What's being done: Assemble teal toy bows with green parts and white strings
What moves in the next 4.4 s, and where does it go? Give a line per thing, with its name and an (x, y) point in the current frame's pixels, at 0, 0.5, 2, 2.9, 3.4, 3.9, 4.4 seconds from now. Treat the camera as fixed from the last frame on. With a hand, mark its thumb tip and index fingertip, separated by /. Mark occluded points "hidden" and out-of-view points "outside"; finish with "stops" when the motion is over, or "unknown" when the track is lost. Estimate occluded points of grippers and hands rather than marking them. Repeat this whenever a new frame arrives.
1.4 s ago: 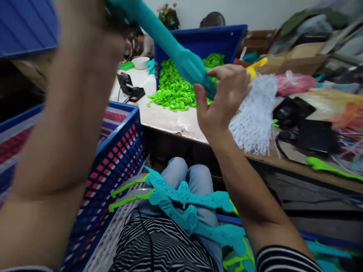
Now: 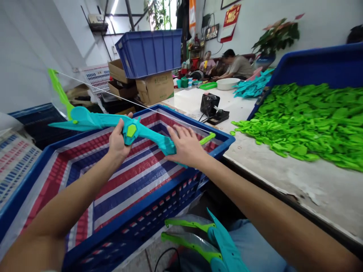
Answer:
teal toy bow with green tips: (131, 130) (136, 163) hidden hidden hidden hidden hidden
pile of small green plastic caps: (301, 132) (301, 132) (301, 132) (308, 140) (305, 144) (316, 152) (302, 145)
left hand: (122, 115)/(130, 113) (149, 165)/(147, 162) (271, 228)/(258, 213) (259, 122)/(245, 122) (275, 145)/(271, 143) (296, 159)/(284, 148) (283, 169)/(277, 152)
right hand: (165, 156)/(166, 130) (166, 162)/(160, 150) outside outside outside outside/(359, 190) (309, 192)/(320, 179)

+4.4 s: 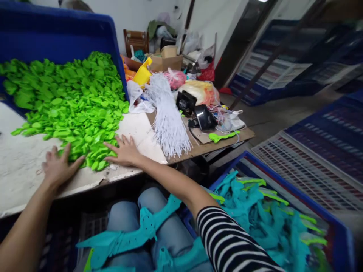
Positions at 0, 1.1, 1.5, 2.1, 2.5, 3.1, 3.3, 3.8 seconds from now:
teal toy bow with green tips: (147, 226) (146, 217) (147, 218) (149, 220) (152, 218) (155, 218) (153, 220) (153, 224)
small green plastic cap: hidden (141, 157) (142, 161) (150, 228) (153, 223) (159, 224) (156, 219) hidden
left hand: (89, 154)/(76, 142) (144, 244)/(136, 212) unknown
right hand: (105, 162)/(106, 144) (137, 165)/(135, 154) (139, 172)/(134, 168) (155, 245)/(145, 241) (156, 237)/(147, 233) (156, 234)/(153, 213) (155, 230)/(151, 211) (47, 248)/(52, 220)

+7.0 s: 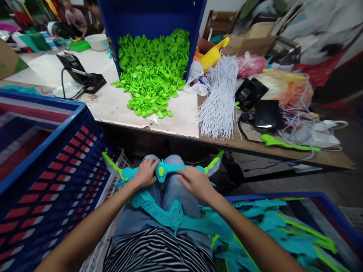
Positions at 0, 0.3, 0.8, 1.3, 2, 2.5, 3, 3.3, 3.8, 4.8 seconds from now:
teal toy bow with green tips: (161, 170) (164, 170) (166, 164) (166, 175) stops
teal toy bow with green tips: (176, 215) (176, 215) (176, 215) (176, 215) (176, 215) (176, 215) (176, 215) (176, 211) (171, 212) (167, 204)
small green plastic cap: hidden (160, 112) (176, 129) (175, 130) (165, 173) (165, 174) (168, 172) stops
small green plastic cap: hidden hidden hidden hidden hidden hidden (169, 113) (171, 113) (185, 128) (167, 209)
left hand: (153, 174)/(159, 159) (162, 174)/(161, 164) (162, 167)/(165, 163) (162, 175)/(168, 171) (166, 166)/(166, 168) (170, 168)/(167, 170) (168, 166)/(168, 160) (173, 211)/(174, 196) (166, 224)/(172, 202) (169, 204)/(166, 203)
right hand: (176, 177)/(177, 175) (159, 115)/(160, 112) (173, 129)/(173, 125) (174, 131)/(172, 128) (165, 175)/(163, 171) (164, 175)/(165, 165) (170, 136)/(167, 135) (173, 114)/(168, 111) (185, 123)/(188, 123) (167, 215)/(164, 208)

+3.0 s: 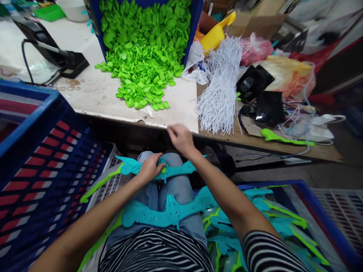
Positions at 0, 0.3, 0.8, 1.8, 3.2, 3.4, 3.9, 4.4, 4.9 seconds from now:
teal toy bow with green tips: (172, 212) (174, 209) (170, 215) (166, 209) (163, 203) (162, 203) (163, 204) stops
small green plastic cap: (165, 104) (167, 104) (183, 122) (164, 211) hidden hidden hidden hidden hidden
small green plastic cap: hidden hidden hidden hidden (175, 114) (176, 117) (172, 113) (172, 115) (160, 206)
left hand: (164, 164)/(164, 157) (171, 211)/(171, 194) (164, 226)/(169, 201) (167, 205)/(163, 202) (162, 207)/(164, 186) (163, 199)/(161, 183) (164, 197)/(165, 193) (163, 196)/(165, 191) (165, 193)/(162, 196)
right hand: (166, 132)/(163, 130) (170, 106)/(164, 101) (183, 116)/(186, 116) (164, 215)/(161, 208) (179, 117)/(179, 119) (179, 115)/(179, 114) (168, 113)/(175, 110) (168, 115)/(170, 113) (162, 212)/(158, 205)

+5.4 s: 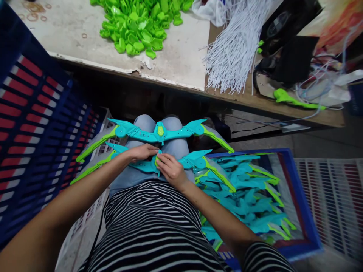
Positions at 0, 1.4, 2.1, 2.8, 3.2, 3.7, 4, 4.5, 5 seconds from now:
teal toy bow with green tips: (160, 133) (156, 133) (152, 132) stops
teal toy bow with green tips: (158, 163) (157, 159) (157, 159) (157, 159) (157, 159) (160, 160) (158, 160) (151, 162) (154, 163)
small green plastic cap: (161, 131) (158, 132) (153, 129) stops
white string: hidden hidden (241, 127) (230, 130) (227, 137) (163, 176) (155, 181) (175, 178) (175, 178)
white string: hidden hidden (254, 127) (243, 131) (243, 137) (242, 128) (242, 126) (219, 122) (217, 121)
left hand: (164, 153)/(157, 157) (161, 138)/(159, 126) (197, 160)/(196, 157) (214, 174)/(217, 170) (225, 175)/(224, 180) unknown

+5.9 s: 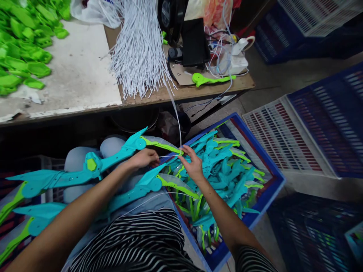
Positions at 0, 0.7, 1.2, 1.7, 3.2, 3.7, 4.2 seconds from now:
teal toy bow with green tips: (92, 166) (98, 162) (107, 157) (107, 158) (119, 163) (112, 161) (117, 159)
white string: (179, 128) (87, 196) (47, 223) (47, 197) (29, 201) (43, 201) (46, 193)
left hand: (164, 160)/(160, 162) (10, 220)/(29, 205) outside outside outside outside outside
right hand: (179, 156)/(181, 145) (128, 155)/(125, 146) (76, 174)/(69, 169) (72, 176)/(73, 167) outside outside outside

